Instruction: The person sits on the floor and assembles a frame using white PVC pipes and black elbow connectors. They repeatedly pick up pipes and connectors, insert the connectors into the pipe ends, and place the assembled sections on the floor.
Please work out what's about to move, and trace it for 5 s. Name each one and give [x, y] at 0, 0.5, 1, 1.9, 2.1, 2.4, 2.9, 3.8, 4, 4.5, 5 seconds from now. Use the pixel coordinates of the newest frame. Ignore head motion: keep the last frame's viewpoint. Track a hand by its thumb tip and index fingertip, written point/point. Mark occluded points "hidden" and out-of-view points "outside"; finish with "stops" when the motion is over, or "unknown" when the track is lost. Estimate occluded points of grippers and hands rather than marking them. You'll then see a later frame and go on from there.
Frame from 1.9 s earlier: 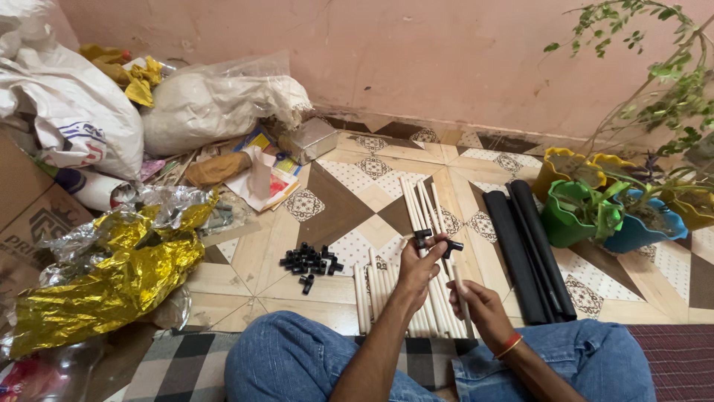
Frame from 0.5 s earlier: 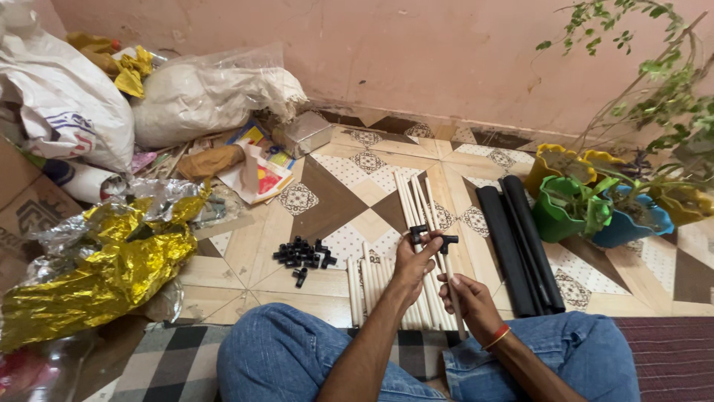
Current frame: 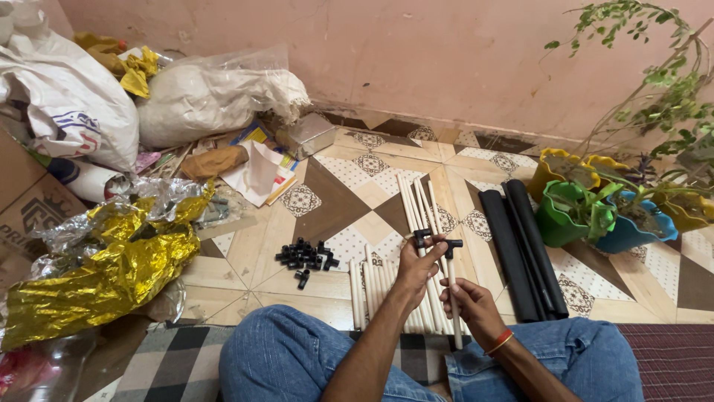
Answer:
white pipe frame with black corner connector: [421, 239] [418, 234] [419, 232] [416, 231] [417, 234] [428, 234] [444, 253] [436, 246] [437, 247] [440, 246] [433, 244]
short white PVC pipe: [454, 301] [457, 303] [462, 302] [480, 273] [466, 277] [490, 273] [472, 290] [469, 306] [468, 306] [467, 306] [463, 300]
black elbow connector: [452, 246] [450, 245] [453, 248] [454, 284] [456, 283] [472, 258] [462, 272] [444, 257] stops
left hand: [443, 246]/[431, 242] [447, 247]/[435, 239] [446, 250]/[439, 240] [439, 246]/[435, 243] [439, 248]/[435, 247] [452, 256]/[446, 248] [455, 267]/[451, 252] [445, 261]/[442, 248] [446, 260]/[442, 250] [451, 255]/[448, 255] [449, 254]/[448, 250]
right hand: [454, 287]/[442, 283] [454, 288]/[444, 286] [457, 288]/[449, 286] [468, 280]/[472, 269] [458, 286]/[460, 278] [476, 265]/[473, 259] [477, 269]/[458, 269] [459, 282]/[452, 261] [457, 280]/[452, 260] [457, 283]/[454, 260] [462, 280]/[453, 260]

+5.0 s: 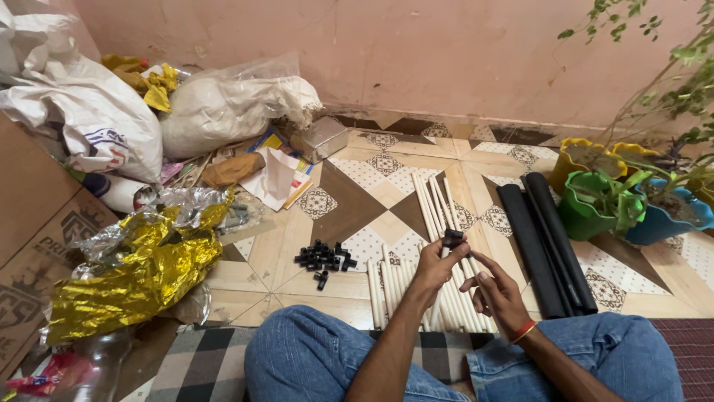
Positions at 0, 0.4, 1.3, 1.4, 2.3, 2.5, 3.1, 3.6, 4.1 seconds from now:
white pipe frame with black corner connector: [450, 238] [447, 235] [448, 236] [450, 236] [455, 236] [453, 235] [433, 219] [446, 225] [455, 226]
short white PVC pipe: [482, 294] [481, 293] [485, 297] [485, 296] [488, 294] [486, 295] [484, 288] [484, 287] [486, 275]
left hand: [466, 247]/[465, 244] [467, 244]/[463, 237] [464, 245]/[464, 240] [464, 244]/[465, 240] [472, 249]/[472, 241] [470, 249]/[468, 240] [459, 243]/[454, 228] [471, 246]/[466, 236] [477, 252]/[474, 241]

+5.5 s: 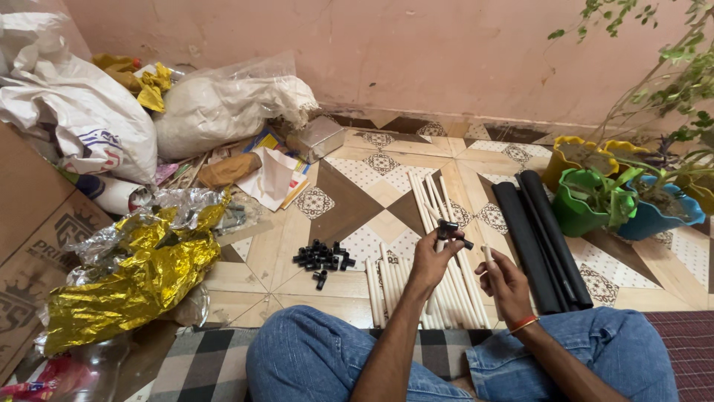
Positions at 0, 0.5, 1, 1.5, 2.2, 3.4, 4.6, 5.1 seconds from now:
white pipe frame with black corner connector: [442, 222] [434, 223] [438, 219] [477, 247] [465, 217] [485, 229] [474, 232] [472, 236]
short white PVC pipe: [492, 274] [479, 281] [484, 282] [490, 299] [501, 265] [523, 274] [527, 276] [523, 285]
black elbow connector: [463, 242] [465, 242] [466, 241] [492, 266] [523, 242] [551, 239] [544, 245] [539, 249]
left hand: [462, 243]/[461, 234] [467, 246]/[458, 237] [467, 246]/[464, 238] [493, 277]/[494, 261] [456, 232]/[454, 267] [429, 215]/[441, 233] [418, 214]/[423, 235] [417, 218]/[417, 232]
right hand: [490, 265]/[484, 251] [476, 274]/[466, 265] [480, 270]/[470, 260] [509, 263]/[487, 282] [532, 230]/[517, 243] [565, 225]/[544, 242] [552, 237]/[541, 250] [544, 240]/[537, 256]

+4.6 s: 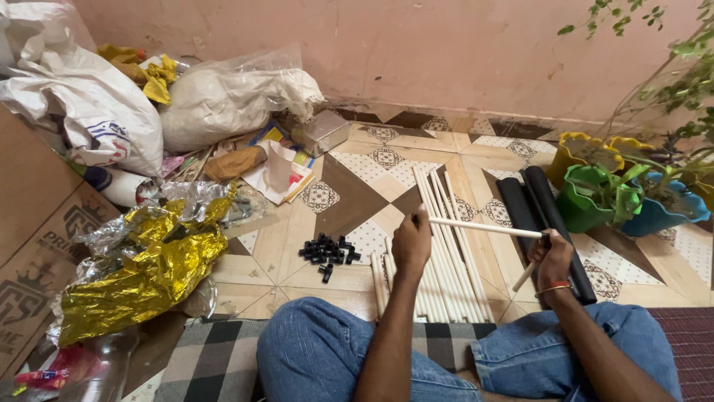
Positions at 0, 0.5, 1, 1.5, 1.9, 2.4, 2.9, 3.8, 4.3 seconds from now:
white pipe frame with black corner connector: [477, 226] [475, 229] [480, 231] [479, 229] [483, 222] [467, 225] [467, 231] [454, 233] [455, 232]
short white PVC pipe: [529, 269] [524, 278] [520, 284] [521, 278] [528, 261] [506, 256] [506, 257] [496, 258] [497, 260]
black elbow connector: [546, 238] [540, 242] [535, 246] [541, 243] [551, 237] [529, 236] [529, 240] [515, 242] [516, 241]
left hand: [422, 207]/[426, 228] [420, 210]/[420, 225] [432, 212]/[430, 226] [421, 210]/[425, 219] [416, 200]/[421, 213] [404, 208]/[410, 230] [407, 216]/[410, 234] [397, 218]/[401, 234] [395, 217]/[400, 236]
right hand: [554, 230]/[542, 243] [545, 234]/[539, 250] [540, 237]/[535, 253] [548, 233]/[537, 247] [561, 232]/[549, 238] [538, 231]/[525, 236] [537, 234]/[525, 240] [520, 235]/[507, 239] [521, 234]/[511, 239]

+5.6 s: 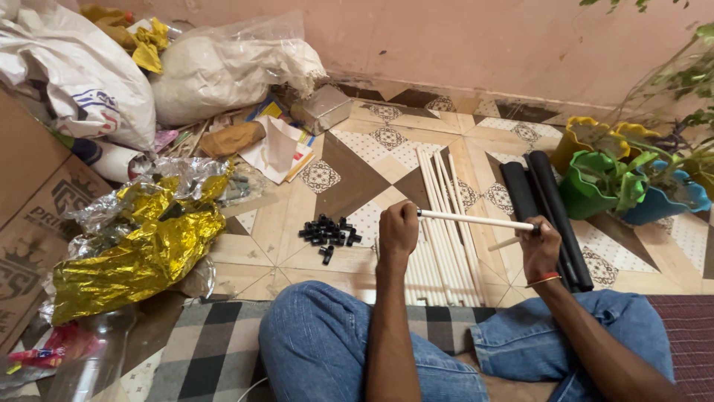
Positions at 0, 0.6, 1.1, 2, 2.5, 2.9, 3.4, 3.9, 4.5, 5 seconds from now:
short white PVC pipe: [510, 241] [515, 247] [513, 246] [500, 256] [508, 249] [520, 267] [517, 266] [513, 268] [517, 266] [520, 271]
black elbow connector: [535, 229] [538, 232] [535, 233] [520, 237] [535, 230] [535, 230] [537, 233] [536, 233] [537, 225] [536, 231]
left hand: [408, 202]/[411, 215] [412, 203]/[413, 215] [409, 205]/[410, 220] [402, 206]/[405, 224] [419, 198]/[417, 205] [416, 201]/[417, 214] [411, 203]/[415, 214] [413, 200]/[414, 209] [421, 194]/[415, 204] [414, 200]/[419, 217]
right hand: [544, 225]/[531, 230] [548, 227]/[531, 233] [545, 227]/[528, 233] [528, 230]/[512, 235] [545, 225]/[530, 230] [538, 223]/[530, 236] [543, 223]/[538, 241] [537, 222]/[532, 241] [530, 213]/[527, 232] [544, 221]/[534, 239]

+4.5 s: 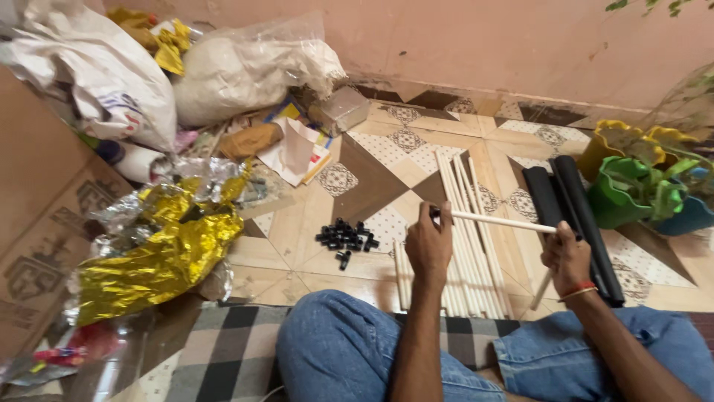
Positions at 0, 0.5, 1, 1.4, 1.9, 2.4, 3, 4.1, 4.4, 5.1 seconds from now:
white pipe frame with black corner connector: [498, 220] [502, 228] [503, 230] [503, 227] [506, 227] [502, 223] [499, 229] [499, 231] stops
short white PVC pipe: [548, 277] [550, 282] [546, 284] [548, 278] [548, 277] [551, 274] [553, 284] [558, 287] [557, 287] [560, 296]
left hand: [446, 203]/[439, 214] [439, 210]/[444, 227] [440, 214]/[448, 233] [438, 211]/[444, 226] [438, 211]/[445, 230] [440, 203]/[443, 224] [434, 211]/[441, 235] [432, 214]/[448, 225] stops
right hand: [561, 221]/[558, 242] [576, 229]/[565, 249] [576, 235]/[565, 253] [581, 231]/[567, 247] [581, 232]/[567, 249] [584, 228]/[569, 242] [569, 229]/[574, 253] [568, 231]/[547, 234] [571, 231]/[555, 234] [567, 235]/[553, 243]

